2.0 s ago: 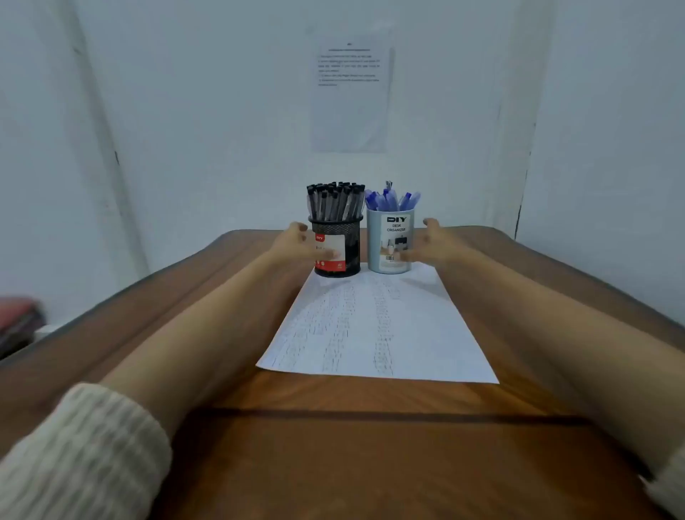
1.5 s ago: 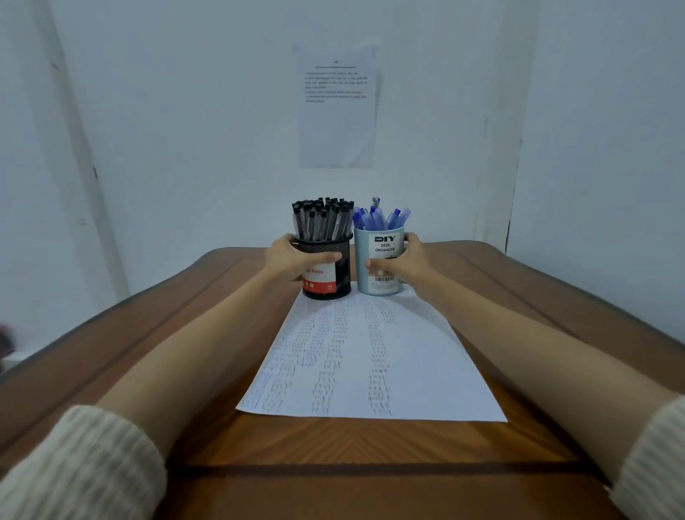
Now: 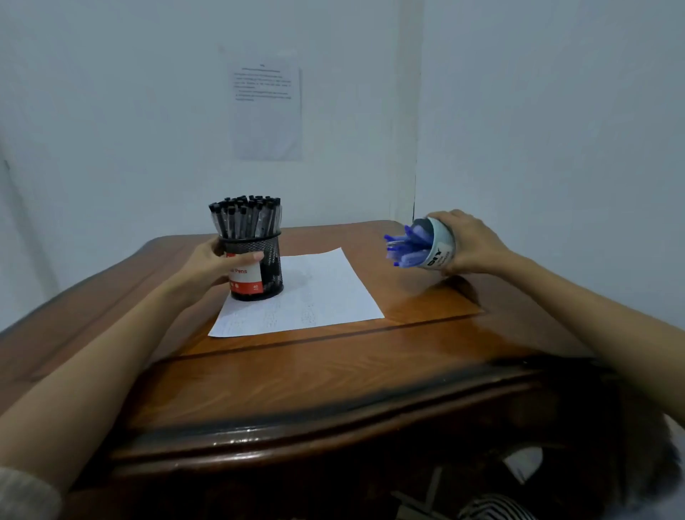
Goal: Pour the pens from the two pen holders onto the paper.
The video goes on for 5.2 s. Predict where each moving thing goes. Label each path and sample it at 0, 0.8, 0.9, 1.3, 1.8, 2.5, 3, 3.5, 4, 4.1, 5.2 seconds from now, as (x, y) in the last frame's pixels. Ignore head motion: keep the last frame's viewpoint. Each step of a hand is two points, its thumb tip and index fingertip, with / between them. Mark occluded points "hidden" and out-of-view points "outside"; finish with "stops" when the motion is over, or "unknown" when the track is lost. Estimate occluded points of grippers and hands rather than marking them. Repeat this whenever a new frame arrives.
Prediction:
black mesh pen holder: (255, 268) (255, 268) (255, 267) (254, 268) (254, 268) (253, 269) (180, 262) (145, 279) (118, 263) (111, 263) (53, 191)
light blue pen holder: (439, 243) (449, 245) (450, 246) (464, 197) (345, 235) stops
bunch of blue pens: (409, 247) (393, 278) (388, 279) (374, 282) stops
bunch of black pens: (247, 218) (247, 218) (247, 218) (247, 218) (248, 218) (247, 218) (214, 218) (188, 278) (172, 293) (180, 300) (181, 300)
left hand: (262, 257)/(256, 237) (259, 257)/(256, 238) (262, 257)/(256, 238) (260, 255)/(254, 236) (266, 253)/(250, 236) (265, 255)/(250, 238) (215, 263)/(196, 222) (162, 307)/(169, 243) (123, 295)/(159, 242) (114, 300)/(150, 243) (35, 198)/(106, 189)
right hand: (437, 272)/(426, 223) (480, 261)/(443, 229) (487, 259)/(444, 231) (477, 220)/(438, 189) (328, 241)/(354, 218) (324, 231)/(347, 204) (311, 275)/(314, 278) stops

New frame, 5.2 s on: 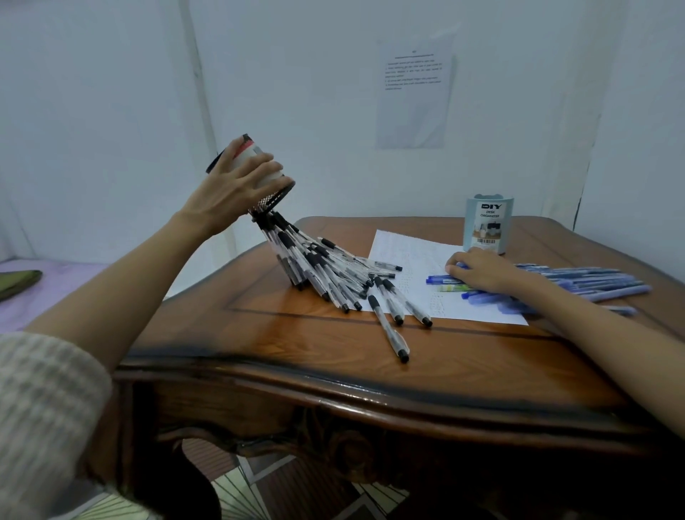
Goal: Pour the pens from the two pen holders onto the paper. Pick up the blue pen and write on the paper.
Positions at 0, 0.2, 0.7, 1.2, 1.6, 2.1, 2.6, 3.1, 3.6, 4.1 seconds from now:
black mesh pen holder: (252, 174) (249, 168) (274, 177) (362, 202) (366, 224) stops
sheet of paper with handwriting: (428, 278) (428, 278) (428, 278) (428, 278) (428, 278) (428, 278) (428, 278) (428, 278) (429, 277) (445, 289)
bunch of blue pens: (554, 286) (554, 286) (554, 286) (554, 286) (554, 286) (554, 286) (575, 288) (573, 285) (568, 284) (573, 276)
bunch of black pens: (326, 270) (325, 273) (332, 283) (332, 283) (332, 283) (332, 283) (310, 275) (303, 274) (297, 270) (278, 271)
left hand: (241, 179)/(284, 173) (234, 173)/(281, 162) (276, 211)/(293, 156) (379, 196)/(359, 184) (379, 216)/(359, 213) (421, 236)/(415, 236) (407, 284)/(409, 273) (375, 281)/(399, 259) (413, 269)/(408, 258) (384, 276)/(390, 271)
right hand: (445, 264)/(446, 269) (446, 264)/(446, 268) (446, 264)/(446, 268) (443, 262)/(443, 265) (444, 260)/(442, 263) (440, 266)/(440, 266) (460, 277)/(464, 276) (490, 269)/(475, 267) (424, 291)/(436, 276) (466, 306)/(459, 281)

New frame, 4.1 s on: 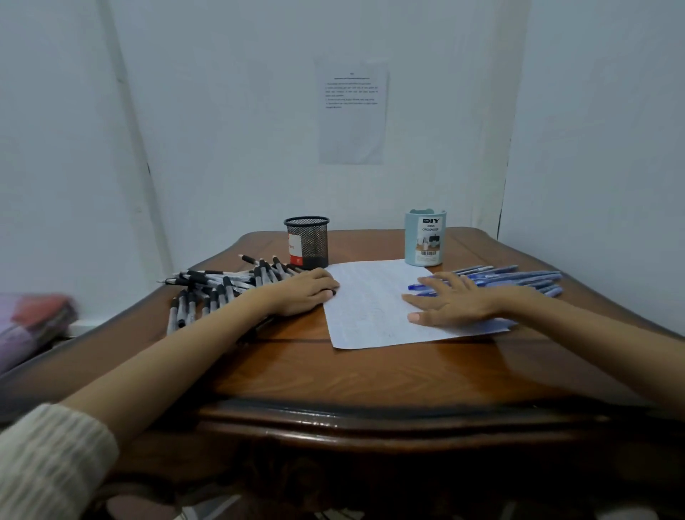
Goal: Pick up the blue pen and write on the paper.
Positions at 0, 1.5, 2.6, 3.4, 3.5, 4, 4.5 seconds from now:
sheet of paper with handwriting: (390, 301) (389, 323) (400, 318) (390, 327) (384, 330) stops
blue ballpoint pen: hidden hidden hidden (449, 277) (449, 277) (450, 275) (428, 260)
left hand: (332, 291)/(338, 286) (347, 296)/(355, 287) (355, 293)/(357, 287) (362, 292)/(362, 282) (359, 289)/(358, 282) (352, 282)/(355, 276) (323, 286)/(332, 280)
right hand: (409, 316)/(403, 292) (376, 307)/(364, 310) (429, 302)/(416, 298) (441, 268)/(427, 265) (438, 270)/(423, 268) (431, 274)/(420, 273) (416, 274)/(409, 264)

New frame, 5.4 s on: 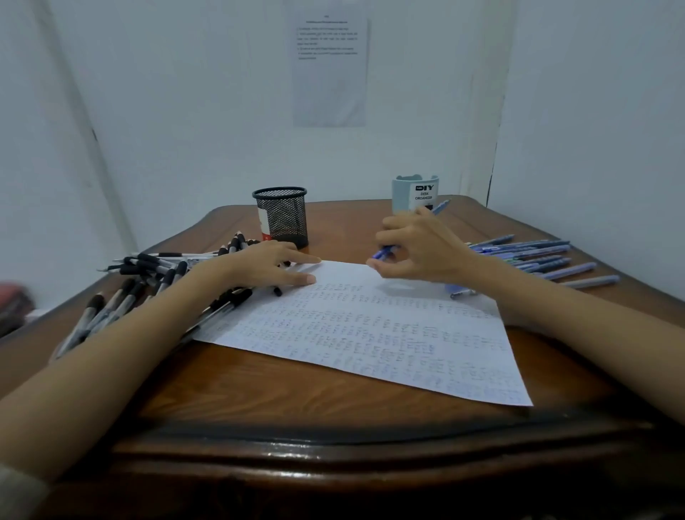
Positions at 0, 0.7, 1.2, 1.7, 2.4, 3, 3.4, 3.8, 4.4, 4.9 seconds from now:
blue ballpoint pen: (411, 229) (415, 195) (359, 250) (368, 251) (366, 253) (367, 251) (369, 249) (369, 250) (389, 244) (391, 255)
right hand: (364, 257)/(395, 256) (408, 181)/(384, 210) (315, 276)/(323, 278) (330, 280)/(354, 283) (326, 283)/(351, 285) (331, 282)/(355, 282) (329, 278)/(351, 282) (331, 279)/(352, 280) (351, 226)/(360, 230) (368, 222)/(355, 232)

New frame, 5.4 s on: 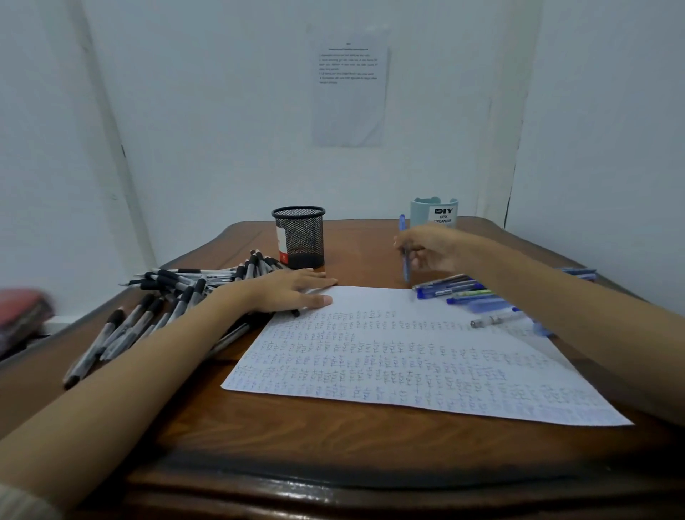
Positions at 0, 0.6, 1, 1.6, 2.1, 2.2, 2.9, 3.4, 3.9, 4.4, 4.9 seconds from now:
blue ballpoint pen: (405, 250) (396, 258) stops
blue ballpoint pen: hidden hidden (459, 284) (460, 284) (465, 270) (453, 247) (425, 247) (379, 262) (402, 275) (392, 279) (394, 277)
right hand: (394, 248)/(395, 247) (387, 258)/(394, 260) (415, 248)/(410, 250) (437, 286)/(429, 281) (436, 281)/(433, 264) (430, 254)/(419, 240) (410, 208)/(407, 216) (397, 228)/(374, 259) (344, 292)/(374, 307) (336, 301)/(368, 314) (344, 298)/(370, 313)

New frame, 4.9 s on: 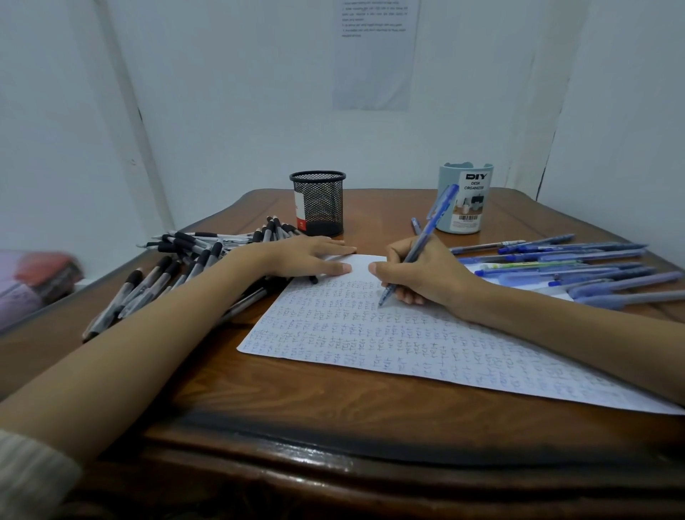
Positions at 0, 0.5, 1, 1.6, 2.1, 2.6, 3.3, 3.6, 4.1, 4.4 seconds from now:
blue ballpoint pen: (420, 244) (421, 243) (422, 241) (428, 234) (427, 254) (429, 224) (416, 234) (410, 236) (398, 235) (398, 235)
clear ballpoint pen: (488, 246) (488, 246) (488, 246) (488, 246) (488, 246) (488, 246) (488, 246) (488, 246) (478, 249) (479, 211)
right hand: (365, 265)/(393, 282) (370, 266)/(395, 279) (373, 265)/(397, 277) (376, 233)/(402, 255) (406, 224)/(393, 228) (408, 211)/(402, 225) (399, 219)/(423, 227) (409, 219)/(418, 214) (451, 258)/(444, 254) (448, 213)/(440, 209)

